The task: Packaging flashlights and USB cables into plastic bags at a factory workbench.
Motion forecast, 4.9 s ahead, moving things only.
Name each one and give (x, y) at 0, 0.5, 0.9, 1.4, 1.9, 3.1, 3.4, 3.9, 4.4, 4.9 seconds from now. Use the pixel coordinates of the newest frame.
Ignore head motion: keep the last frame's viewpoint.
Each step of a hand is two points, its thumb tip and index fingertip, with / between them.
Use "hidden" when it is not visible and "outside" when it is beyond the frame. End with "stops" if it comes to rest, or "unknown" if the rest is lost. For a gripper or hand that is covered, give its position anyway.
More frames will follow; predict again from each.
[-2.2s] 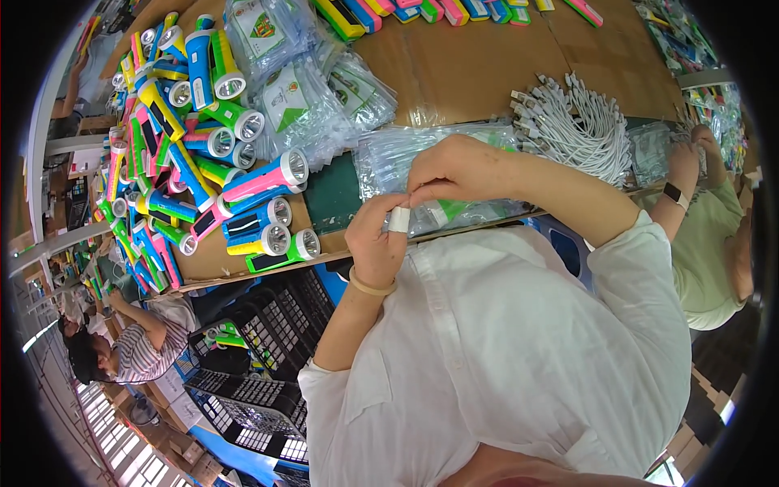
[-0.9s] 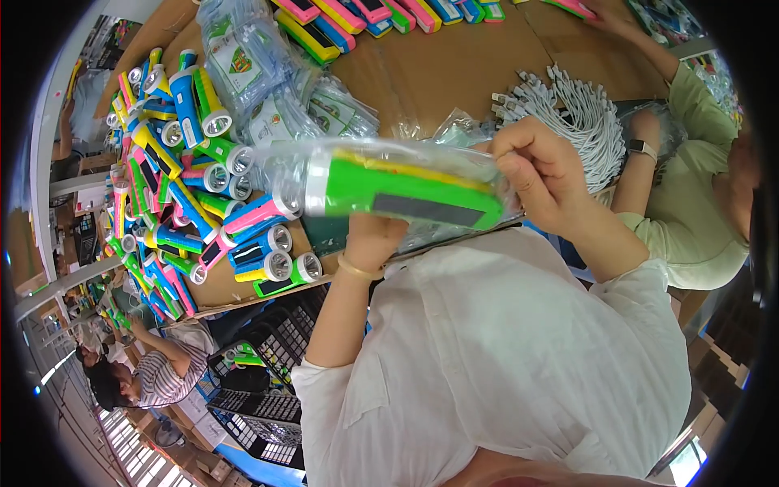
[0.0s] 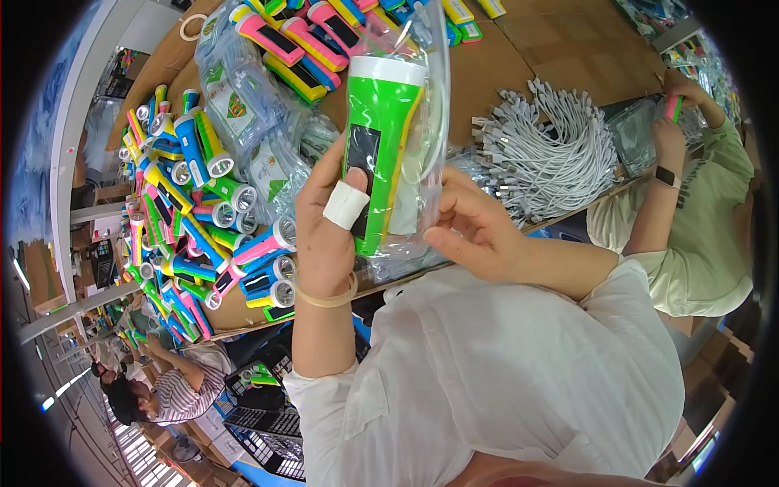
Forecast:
green flashlight in clear bag: (385, 152) (405, 147) (443, 66) hidden hidden hidden hidden hidden hidden hidden
blue and yellow flashlight: hidden hidden hidden hidden hidden hidden outside outside (446, 69) (423, 168)
clear plastic bag: hidden hidden hidden (443, 207) (441, 233) (439, 235) (441, 230) (447, 221) (447, 224) (458, 235)
left hand: (359, 168)/(363, 130) (335, 125)/(383, 97) (373, 170)/(373, 146) (402, 213)/(401, 188) (401, 215)/(399, 200) (398, 227)/(396, 218) (398, 230)/(396, 220) (427, 258)/(435, 251) (414, 250)/(425, 240) (421, 254)/(422, 249)
right hand: (429, 240)/(421, 226) (376, 278)/(356, 248) (487, 45)/(478, 53) unknown

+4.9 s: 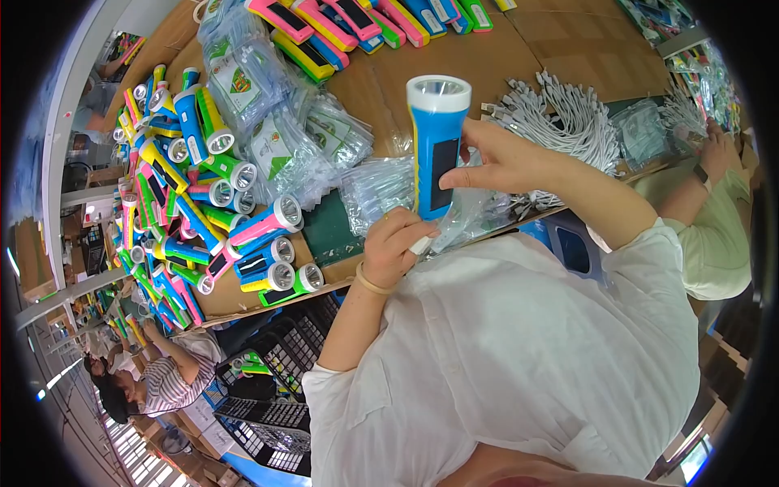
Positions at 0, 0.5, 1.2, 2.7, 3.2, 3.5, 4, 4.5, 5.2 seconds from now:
blue and yellow flashlight: (436, 146) (454, 216) (468, 200) (444, 233) (487, 159) (552, 11) hidden hidden hidden
clear plastic bag: (465, 217) (465, 225) (467, 208) (452, 228) (480, 152) (555, 11) hidden hidden hidden
pile of colorful flashlights: (365, 22) (365, 22) (365, 22) (365, 22) (365, 22) (365, 22) (365, 22) (365, 22) outside
left hand: (429, 233)/(430, 228) (425, 245)/(422, 239) (428, 228)/(420, 222) (399, 235)/(397, 225) (392, 201)/(394, 197) (420, 195)/(423, 180) (420, 190)/(415, 181) (364, 98)/(337, 79) (323, 13)/(272, 16)
right hand: (447, 189)/(434, 145) (494, 211)/(472, 194) (580, 102)/(576, 99) (431, 224)/(434, 212) (523, 126)/(524, 127) (593, 14)/(594, 9) (468, 20)/(460, 7) outside outside

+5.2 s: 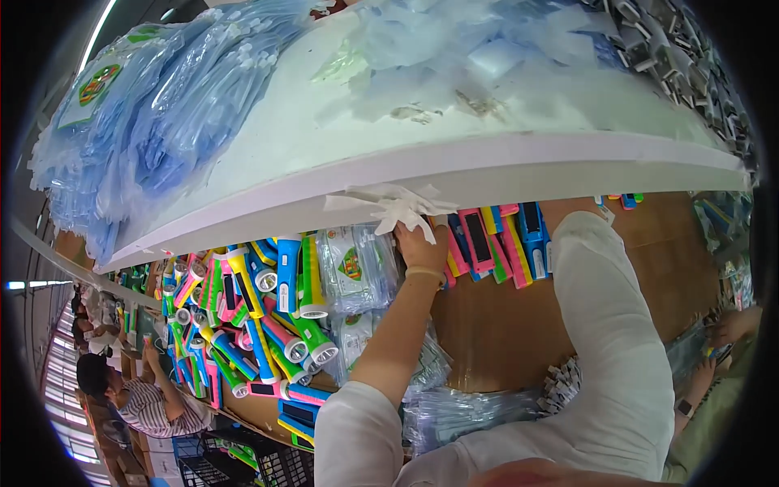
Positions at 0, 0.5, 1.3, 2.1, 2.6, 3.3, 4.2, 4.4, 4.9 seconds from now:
pile of colorful flashlights: (487, 237) (483, 260) (502, 266) (509, 265) (508, 274) (560, 291) (561, 288) (565, 286) (565, 296)
pink flashlight with black panel: hidden hidden hidden hidden (458, 206) (530, 270) (534, 274) (530, 272) (528, 272)
right hand: (454, 123)/(458, 109) (433, 149)/(438, 135) (455, 172)/(461, 158) (485, 189)/(491, 175) (492, 210)/(500, 199) (548, 243)/(553, 234) (594, 208)/(599, 193) (590, 210)/(597, 196) (618, 267)/(622, 249)

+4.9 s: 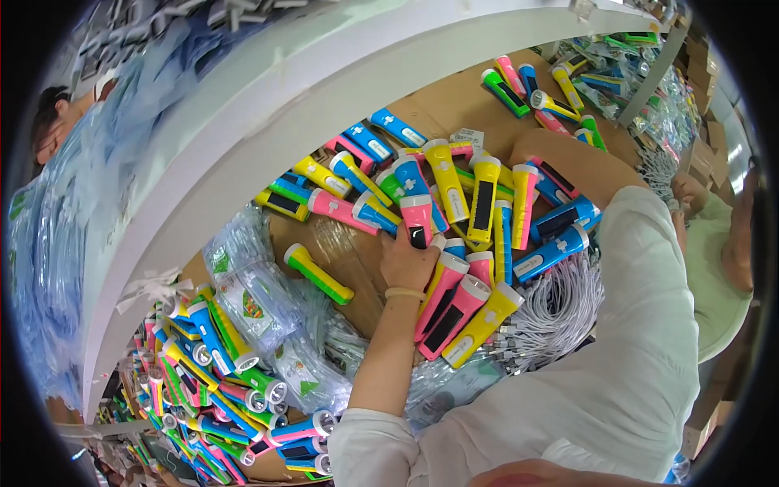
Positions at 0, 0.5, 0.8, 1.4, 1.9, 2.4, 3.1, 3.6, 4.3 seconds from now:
pile of colorful flashlights: (456, 231) (427, 235) (429, 245) (419, 252) (430, 270) (482, 369) stops
pink flashlight with black panel: (417, 224) (439, 225) (444, 258) stops
yellow flashlight with black panel: hidden hidden hidden (304, 211) (327, 244) (345, 272) stops
clear plastic bag: hidden hidden hidden hidden (451, 387) (451, 387) (453, 386) (452, 388) (444, 404)
left hand: (437, 243)/(410, 220) (449, 239)/(414, 212) (322, 193)/(288, 185) (355, 219)/(310, 208) (384, 255)/(334, 238) (423, 378)/(422, 366) (428, 384)/(425, 371) (432, 392)/(434, 381) (410, 415)/(407, 409)
right hand: (511, 175)/(508, 156) (335, 137)/(338, 108) (346, 156)/(352, 122) (354, 193)/(374, 158) (355, 185)/(361, 157) (482, 349)/(468, 326) (468, 380)/(458, 375) (453, 382)/(446, 377) (432, 407)/(418, 410)

